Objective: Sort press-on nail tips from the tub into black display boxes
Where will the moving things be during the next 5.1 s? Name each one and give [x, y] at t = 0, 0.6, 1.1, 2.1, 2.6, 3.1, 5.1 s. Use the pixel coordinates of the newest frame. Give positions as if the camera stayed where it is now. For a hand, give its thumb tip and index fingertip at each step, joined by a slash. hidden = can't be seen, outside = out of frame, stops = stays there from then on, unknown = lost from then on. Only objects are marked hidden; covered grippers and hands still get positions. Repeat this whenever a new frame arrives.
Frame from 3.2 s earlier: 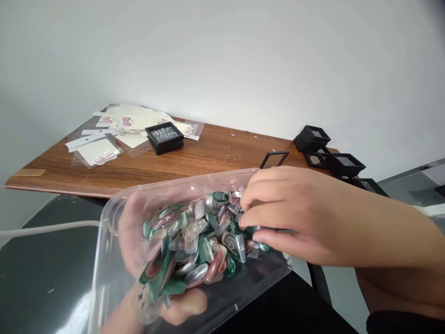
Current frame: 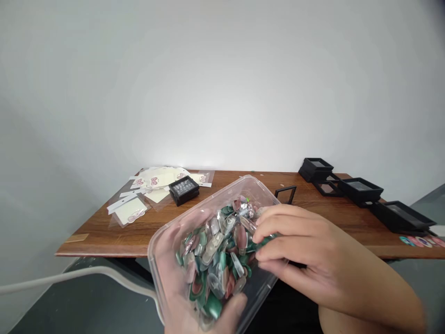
clear plastic tub of nail tips: hidden [220, 253] [224, 285] outside hidden hidden hidden
right hand: [264, 258]/[265, 268] [262, 261]/[254, 262] [279, 292]/[278, 261] outside/[322, 330] outside/[298, 329] [303, 288]/[294, 299] [342, 292]/[339, 299]

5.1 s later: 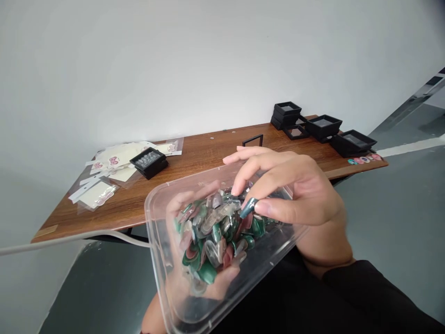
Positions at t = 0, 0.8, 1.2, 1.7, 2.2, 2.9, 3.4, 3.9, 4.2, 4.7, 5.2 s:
clear plastic tub of nail tips: hidden [235, 213] [229, 190] [197, 171] [200, 168] stops
shiny teal nail tip: [248, 208] [279, 168] [284, 144] [308, 158] [269, 167] [270, 164] [279, 161] [275, 162] [274, 160] [273, 161] [269, 163]
right hand: [252, 208]/[254, 215] [286, 174]/[286, 173] [296, 147]/[293, 156] [312, 158]/[315, 163] [269, 165]/[267, 162] [270, 164]/[268, 160] [280, 160]/[278, 156] [276, 161]/[276, 162] [275, 161]/[277, 164] [276, 163]/[274, 159] [272, 164]/[269, 162]

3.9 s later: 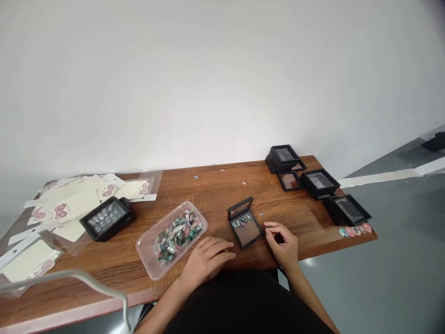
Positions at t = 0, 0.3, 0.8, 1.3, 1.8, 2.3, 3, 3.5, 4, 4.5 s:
clear plastic tub of nail tips: [172, 239] [172, 239] [172, 239] [172, 239] [172, 239] [172, 239] [172, 239] [177, 237] [176, 243] [181, 238]
shiny teal nail tip: [266, 228] [266, 225] [264, 229] [260, 233] [255, 235] [237, 238] [238, 238] [237, 240] [230, 243] hidden
left hand: [225, 257]/[233, 256] [225, 255]/[231, 260] [232, 255]/[237, 252] [239, 254]/[243, 239] [236, 260]/[245, 254] [237, 262]/[243, 260] [236, 265]/[241, 263] [178, 261]/[177, 244] [160, 283]/[176, 266] [168, 271]/[180, 259]
right hand: [267, 230]/[267, 226] [267, 229]/[269, 229] [267, 233]/[266, 226] [263, 236]/[260, 231] [258, 241]/[253, 237] [240, 248]/[238, 242] [242, 240]/[236, 239] [243, 244]/[238, 243] [242, 246]/[235, 247] [199, 256]/[193, 251]

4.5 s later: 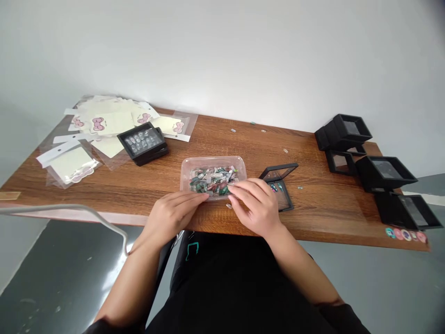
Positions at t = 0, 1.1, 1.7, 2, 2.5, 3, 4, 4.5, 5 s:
clear plastic tub of nail tips: [213, 178] [215, 197] [219, 196] [221, 196] [221, 196] [221, 196] [222, 190] stops
silvery green nail tip: hidden hidden hidden hidden [203, 191] [206, 186] [203, 199] [202, 206] [203, 205]
left hand: [196, 205]/[210, 197] [216, 218]/[180, 187] [216, 217]/[187, 187] [216, 216]/[184, 186] stops
right hand: [232, 199]/[226, 192] [223, 200]/[213, 192] [202, 200]/[202, 200] [202, 193]/[202, 198] [206, 190]/[202, 191] [207, 186]/[206, 190] [208, 195]/[206, 200] [203, 206]/[207, 205] [204, 204]/[205, 204]

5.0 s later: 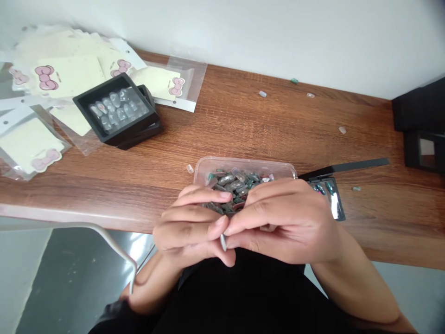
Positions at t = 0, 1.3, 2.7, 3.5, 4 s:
silvery green nail tip: [224, 242] [224, 239] [236, 229] [333, 224] [376, 221]
left hand: [228, 261]/[225, 226] [231, 255]/[233, 231] [244, 243]/[238, 225] [225, 199]/[234, 195] [254, 231]/[267, 232]
right hand: [227, 244]/[228, 244] [233, 235]/[229, 245] [238, 223]/[243, 236] [361, 264]/[351, 276] [362, 216]/[381, 215]

